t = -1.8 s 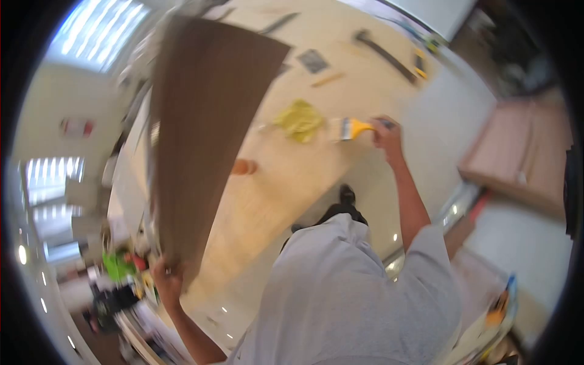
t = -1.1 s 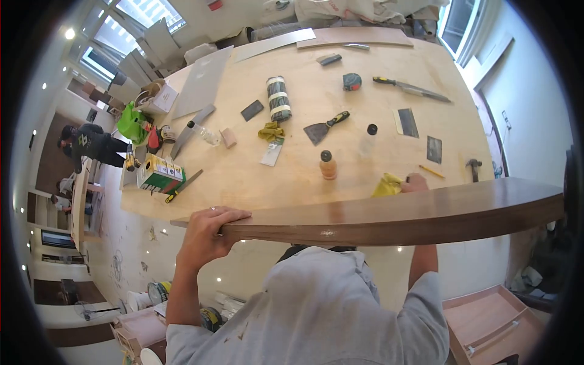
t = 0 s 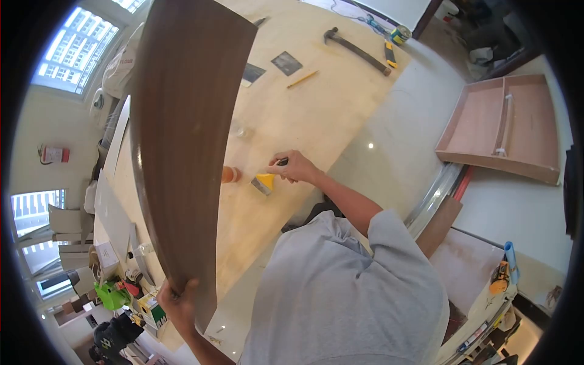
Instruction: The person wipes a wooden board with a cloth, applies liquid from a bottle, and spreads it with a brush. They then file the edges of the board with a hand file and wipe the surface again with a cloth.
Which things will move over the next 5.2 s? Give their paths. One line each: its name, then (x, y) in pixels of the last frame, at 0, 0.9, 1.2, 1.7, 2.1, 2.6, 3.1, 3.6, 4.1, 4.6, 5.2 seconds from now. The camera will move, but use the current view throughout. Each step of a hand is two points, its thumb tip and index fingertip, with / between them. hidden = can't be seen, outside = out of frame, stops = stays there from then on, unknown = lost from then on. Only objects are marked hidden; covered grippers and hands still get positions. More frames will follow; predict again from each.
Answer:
long dark wooden board: (182, 182) (242, 207) (242, 205) (263, 227) (272, 237) (271, 235) (276, 243) (274, 244) (272, 242) (262, 253) (253, 257)
yellow-handled paintbrush: (266, 181) (397, 109) (351, 141) (285, 100) (386, 85) (305, 110) stops
dark flat scraper with taped edge: (253, 73) (253, 73) (253, 73) (253, 73) (253, 73) (253, 73) (253, 73) (258, 73) (179, 112) (182, 157) (182, 157)
small dark flat scraper: (287, 63) (287, 63) (287, 63) (287, 63) (287, 63) (287, 63) (271, 69) (260, 78) (170, 113) hidden hidden
clear bottle with black cap: (240, 130) (240, 130) (240, 130) (240, 130) (240, 130) (240, 130) (240, 130) (240, 130) (240, 130) (203, 126) (152, 205)
left hand: (193, 280)/(183, 282) (240, 239)/(230, 236) (240, 239)/(232, 233) (246, 254)/(237, 246) (242, 256)/(235, 247) (247, 249)/(236, 236) (242, 253)/(237, 234) (242, 255)/(234, 235) (239, 252)/(232, 235) (225, 270)/(217, 261) (217, 269)/(206, 262)
right hand: (273, 165)/(275, 165) (410, 106)/(410, 110) (373, 126)/(373, 127) (300, 87)/(301, 90) (387, 78)/(388, 80) (285, 84)/(274, 76) (264, 71)/(257, 64) (252, 76)/(235, 63) (158, 114)/(153, 100) (187, 131)/(182, 121) (140, 215)/(134, 206)

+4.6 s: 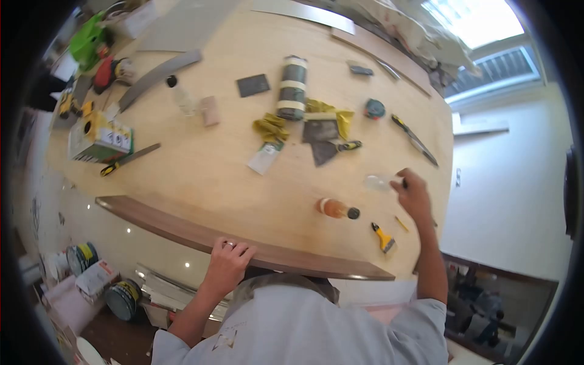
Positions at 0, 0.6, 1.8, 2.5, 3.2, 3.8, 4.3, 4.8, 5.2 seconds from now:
long dark wooden board: (239, 248) (230, 240) (233, 241) (246, 249) (254, 254) (250, 251) stops
yellow-handled paintbrush: (384, 239) (384, 239) (384, 239) (384, 239) (376, 237) (352, 219) (317, 219) (306, 178) (323, 184)
clear bottle with black cap: (383, 183) (258, 102) stops
bottle of orange liquid: (336, 209) (336, 209) (232, 101) (229, 97) stops
left hand: (245, 260)/(253, 250) (237, 249)/(240, 235) (233, 257)/(235, 251) (238, 258)/(248, 249) (274, 267)/(286, 253) (266, 287)/(260, 273) (238, 297)/(228, 292) (230, 294)/(226, 294) (231, 292)/(229, 282)
right hand: (392, 184)/(399, 176) (252, 96)/(260, 78) (237, 99)/(231, 86) (349, 189)/(358, 190) (373, 241)/(377, 231) (356, 229)/(353, 225) (325, 230)/(319, 225) (312, 178)/(310, 174) (329, 191)/(327, 186)

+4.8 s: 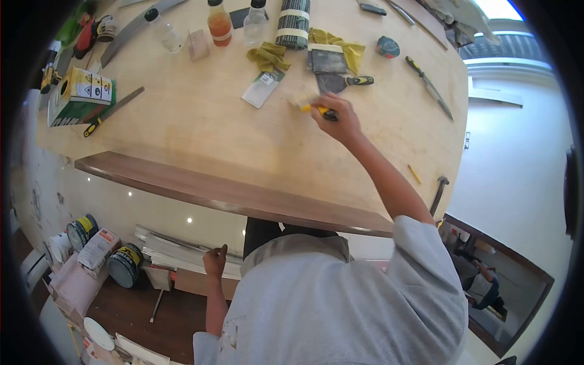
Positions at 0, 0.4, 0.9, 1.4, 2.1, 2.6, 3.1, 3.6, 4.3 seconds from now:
yellow-handled paintbrush: (310, 109) (331, 118) (361, 129) (391, 169) (446, 216) (446, 228) (443, 225) (417, 203) (454, 188)
yellow pencil: (414, 174) (414, 174) (414, 174) (414, 174) (422, 159) hidden hidden hidden hidden
claw hammer: (437, 197) (437, 197) (437, 197) (437, 197) (437, 197) (437, 197) (445, 179) (462, 164) (445, 199)
left hand: (226, 248)/(222, 249) (227, 246)/(225, 235) (195, 229)/(187, 220) (408, 214)/(418, 203) (415, 173)/(418, 168) (442, 205)/(432, 202) (452, 183)/(443, 174) (467, 158)/(457, 156) (451, 189)/(438, 197)
right hand: (318, 108)/(316, 103) (338, 125)/(335, 119) (370, 137)/(368, 132) (395, 178)/(393, 169) (444, 215)/(442, 215) (441, 230)/(441, 229) (443, 224)/(442, 223) (422, 199)/(420, 197) (450, 189)/(450, 188)

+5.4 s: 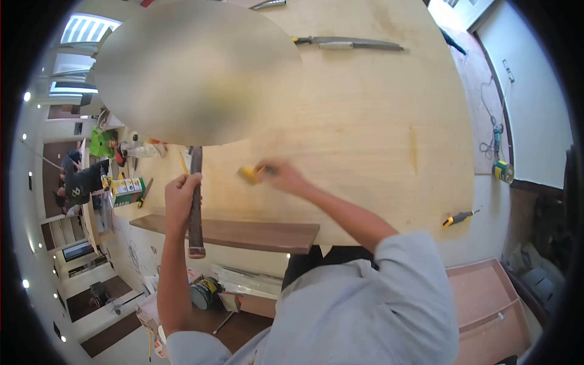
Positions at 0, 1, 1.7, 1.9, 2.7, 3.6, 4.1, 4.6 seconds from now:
yellow-handled paintbrush: (253, 173) (468, 105) (448, 165) (501, 172) (499, 236) (510, 186) (459, 231) (399, 260)
yellow pencil: (183, 163) (290, 132) (286, 109) stops
claw hammer: (195, 193) (293, 148) (285, 154) stops
yellow and black utility knife: (459, 218) (459, 218) (459, 218) (461, 217) (359, 139) (347, 138) stops
left hand: (199, 174)/(199, 187) (294, 156)/(287, 149) (444, 233)/(454, 222) (448, 230)/(461, 226) (347, 157)/(364, 150) (249, 223)/(257, 199) (226, 265)/(222, 255) (238, 311)/(232, 298)
right hand: (265, 173)/(264, 167) (461, 103)/(460, 102) (464, 165)/(462, 162) (495, 176)/(495, 173) (496, 239)/(496, 237) (508, 190)/(507, 189) (474, 241)/(474, 237) (364, 254)/(365, 247)

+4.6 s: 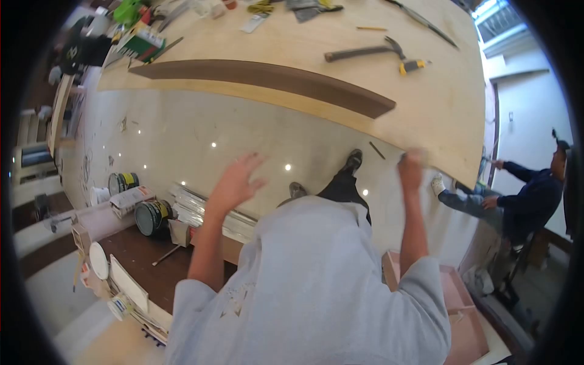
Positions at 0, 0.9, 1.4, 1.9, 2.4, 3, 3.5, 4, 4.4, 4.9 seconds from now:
long dark wooden board: (263, 75) (263, 75) (272, 80) (257, 66) (259, 69) (246, 70) (222, 65) (207, 64) (204, 63) (202, 64)
yellow-handled paintbrush: (446, 161) (346, 155) (385, 170) (299, 98) (375, 155) (356, 141) (179, 93) (136, 105) (155, 90) (169, 94)
left hand: (264, 175)/(263, 152) (193, 125)/(191, 111) (211, 71)/(219, 51) (213, 57)/(217, 46) (211, 60)/(216, 49) (158, 63)/(164, 52) (153, 59)/(158, 52) stops
right hand: (406, 161)/(409, 154) (359, 150)/(364, 147) (380, 186)/(379, 183) (271, 128)/(279, 119) (350, 156)/(354, 157) (330, 143)/(345, 144) (167, 117)/(171, 112) (133, 115)/(136, 102) (143, 97)/(150, 90) (161, 99)/(170, 91)

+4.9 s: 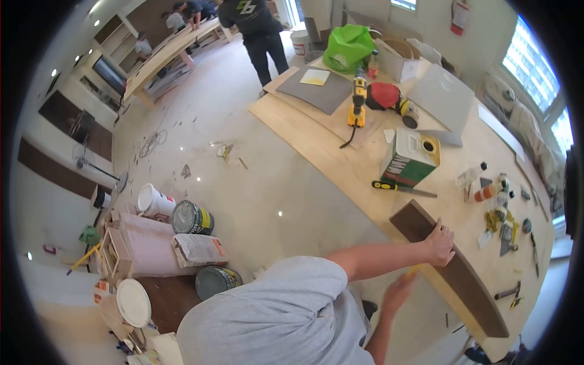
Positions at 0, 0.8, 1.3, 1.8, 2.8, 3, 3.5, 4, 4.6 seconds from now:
long dark wooden board: (459, 274) (458, 271) (455, 271) (446, 278) (435, 276) (435, 273) (433, 268) (429, 259) (416, 288)
yellow-handled paintbrush: (412, 272) (325, 224) (401, 308) (505, 289) (478, 268) stops
left hand: (453, 255)/(450, 233) (449, 254)/(451, 232) (444, 253)/(442, 248) (442, 257)/(450, 247) (464, 276)/(466, 262) (463, 276)/(465, 260) (456, 281)/(461, 265) (445, 291)/(457, 278) (409, 268)/(416, 257)
right hand: (410, 279)/(421, 276) (335, 245)/(349, 238) (404, 319)/(400, 327) (507, 302)/(501, 307) (489, 247)/(488, 246) (493, 236)/(493, 235) (493, 248)/(496, 250) (463, 313)/(474, 294) (449, 306)/(463, 290)

